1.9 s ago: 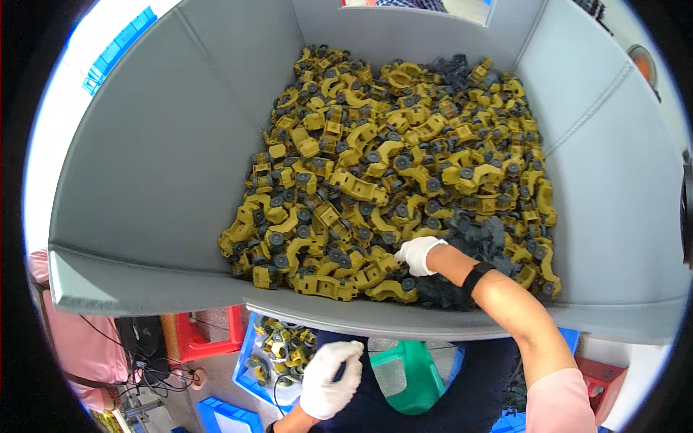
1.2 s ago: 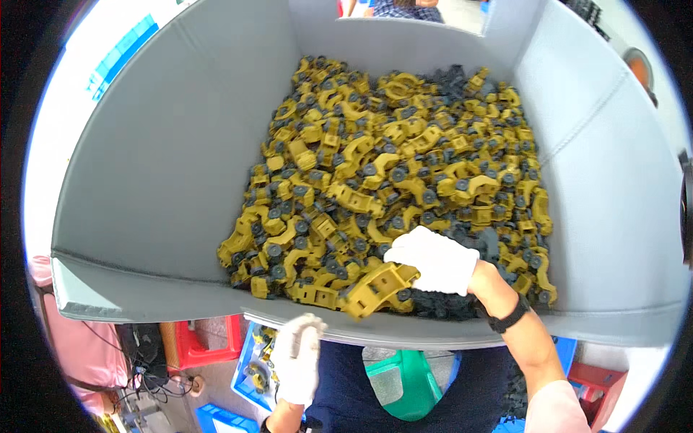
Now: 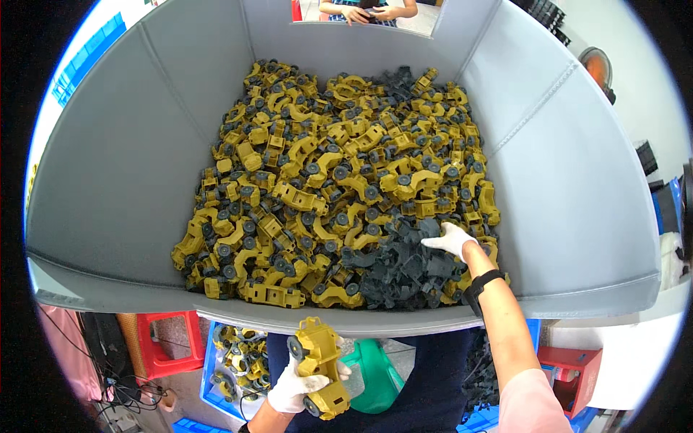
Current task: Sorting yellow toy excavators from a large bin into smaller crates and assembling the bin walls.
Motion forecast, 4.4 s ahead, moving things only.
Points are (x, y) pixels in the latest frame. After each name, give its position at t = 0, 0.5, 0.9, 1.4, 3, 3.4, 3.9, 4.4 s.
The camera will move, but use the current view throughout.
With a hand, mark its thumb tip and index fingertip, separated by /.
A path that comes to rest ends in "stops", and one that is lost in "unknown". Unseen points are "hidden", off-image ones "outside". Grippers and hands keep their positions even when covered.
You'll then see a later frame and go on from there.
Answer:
yellow toy truck chassis: (319, 368) (321, 369) (343, 363) (356, 373) (305, 402) (255, 385) (237, 369) hidden
dark gray plastic toy body cover: (431, 231) (425, 237) (418, 306) (395, 389) (318, 391) (243, 381) hidden hidden
left hand: (328, 380)/(335, 342) (330, 384)/(336, 346) (360, 384)/(338, 318) (375, 396)/(346, 333) (307, 404)/(318, 375) (230, 383)/(242, 374) (235, 382)/(235, 379) (269, 372)/(266, 365)
right hand: (423, 244)/(441, 228) (428, 255)/(432, 223) (412, 330)/(422, 279) (389, 409)/(398, 359) (335, 384)/(320, 352) (345, 379)/(334, 367) (348, 371)/(343, 355) (348, 267)/(338, 258)

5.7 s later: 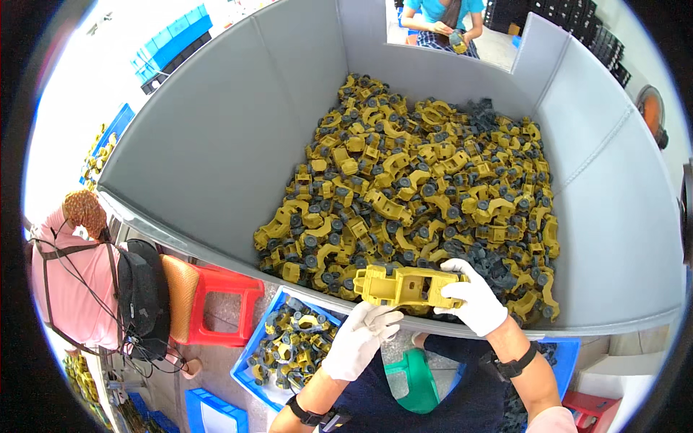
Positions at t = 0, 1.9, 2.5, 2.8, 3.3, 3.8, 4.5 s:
yellow toy truck chassis: (409, 288) (404, 362) (414, 371) (416, 373) (415, 378) (384, 373) (275, 373)
dark gray plastic toy body cover: hidden (441, 369) (441, 386) (439, 388) (436, 367) (395, 361) hidden
left hand: (380, 327)/(381, 300) (418, 385)/(420, 344) (418, 386)/(429, 360) (417, 392)/(431, 368) (432, 411)/(442, 373) (387, 368)/(397, 352) (277, 382)/(276, 379)
right hand: (446, 290)/(444, 269) (430, 383)/(446, 360) (427, 402)/(442, 380) (423, 409)/(445, 375) (429, 384)/(451, 349) (409, 353)/(406, 327) (410, 361)/(404, 353)

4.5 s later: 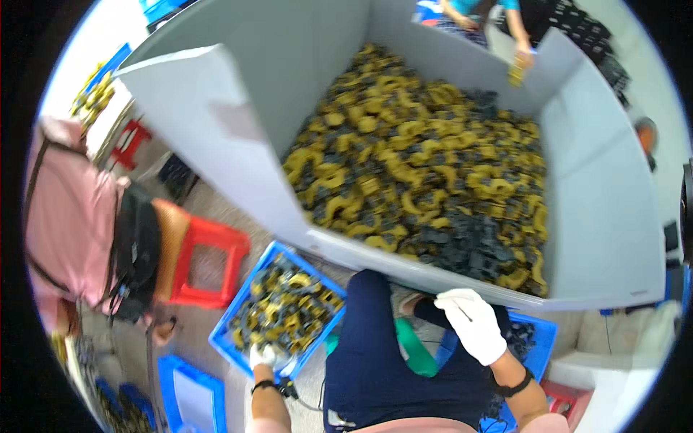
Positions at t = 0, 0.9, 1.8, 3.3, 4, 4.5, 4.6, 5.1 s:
yellow toy truck chassis: hidden (366, 250) (424, 325) (429, 318) (438, 338) stops
dark gray plastic toy body cover: hidden hidden hidden (469, 330) (488, 354) stops
left hand: (265, 343)/(264, 339) (388, 306)/(385, 295) (396, 298)/(414, 305) (437, 341)/(452, 301) (455, 366)/(458, 322) (459, 359)/(466, 326) (457, 359)/(465, 333) (455, 358)/(460, 326)
right hand: (448, 311)/(442, 303) (386, 252)/(382, 241) (426, 335)/(410, 324) (487, 371)/(474, 353) (475, 376)/(499, 336) (469, 378)/(493, 339) (470, 380)/(495, 340) (476, 373)/(501, 334)

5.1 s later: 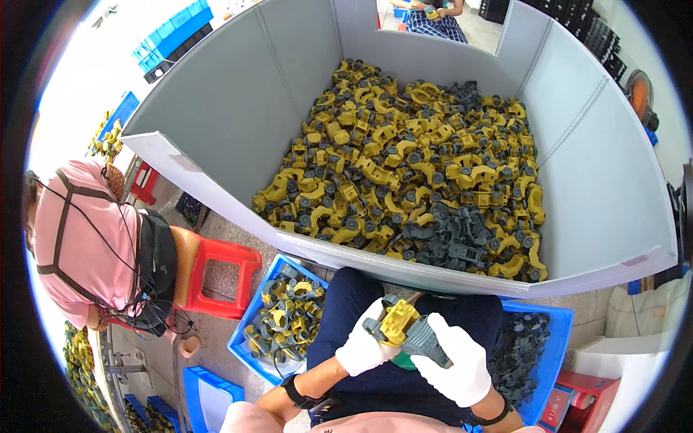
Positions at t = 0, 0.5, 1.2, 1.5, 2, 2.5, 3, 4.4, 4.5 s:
yellow toy truck chassis: (395, 325) (393, 334) (396, 333) (392, 326) (322, 329) (267, 342) hidden hidden hidden
dark gray plastic toy body cover: (426, 341) (414, 358) (415, 325) (403, 311) (318, 315) hidden hidden hidden hidden
left hand: (410, 347)/(411, 313) (404, 355)/(415, 335) (415, 366)/(422, 337) (400, 323)/(409, 314) (306, 315)/(319, 310) (266, 342)/(268, 340) (306, 317)/(302, 309) (363, 274)/(367, 239) (358, 271)/(369, 243)
right hand: (418, 360)/(435, 317) (399, 374)/(427, 333) (417, 344)/(427, 307) (412, 317)/(413, 284) (399, 306)/(397, 284) (394, 322)/(391, 314) (450, 224)/(445, 222) (387, 321)/(375, 308) (410, 297)/(399, 281)

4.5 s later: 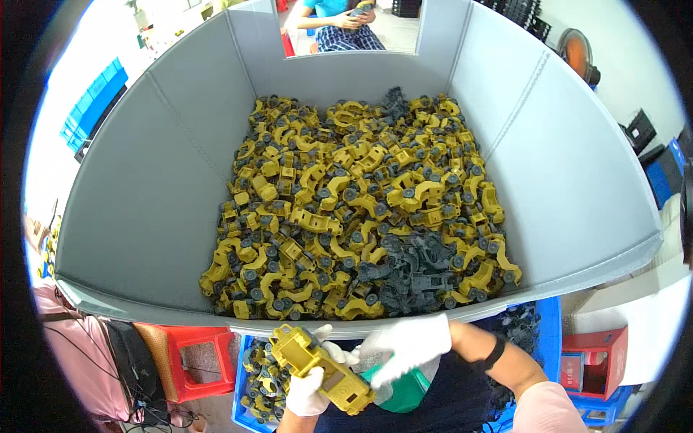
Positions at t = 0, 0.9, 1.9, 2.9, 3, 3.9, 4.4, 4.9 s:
yellow toy truck chassis: (323, 370) (334, 378) (360, 401) (373, 391) (373, 391) (380, 399) (373, 396) (308, 400)
dark gray plastic toy body cover: hidden (418, 240) (402, 371) (410, 404) (410, 404) (407, 412) (388, 382) (307, 389)
left hand: (320, 369)/(324, 326) (334, 376)/(335, 347) (378, 414)/(377, 374) (392, 402)/(375, 378) (392, 404)/(374, 378) (400, 413)/(393, 382) (401, 414)/(395, 377) (294, 399)/(307, 383)
right hand: (382, 367)/(368, 348) (423, 246)/(427, 248) (416, 380)/(400, 349) (409, 418)/(412, 379) (409, 419)/(410, 380) (402, 428)/(407, 385) (392, 391)/(386, 361) (392, 373)/(380, 359)

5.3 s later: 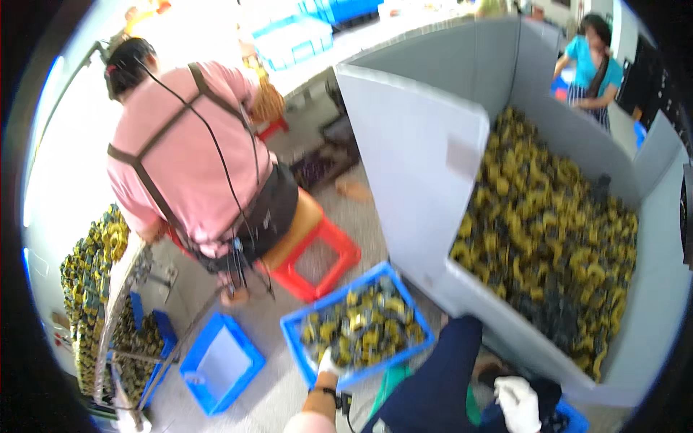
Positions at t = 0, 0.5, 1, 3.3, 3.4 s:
blue plastic crate with white liner: (292, 41) (292, 41) (292, 41) (311, 14) (294, 22)
left hand: (325, 346)/(336, 342) (341, 334)/(345, 332) (300, 125)/(294, 112) (272, 54)/(269, 58) (277, 56)/(275, 59)
right hand: (498, 394)/(496, 385) (511, 389)/(509, 381) (540, 396)/(539, 389) (363, 65)/(378, 77) (368, 67)/(383, 77)

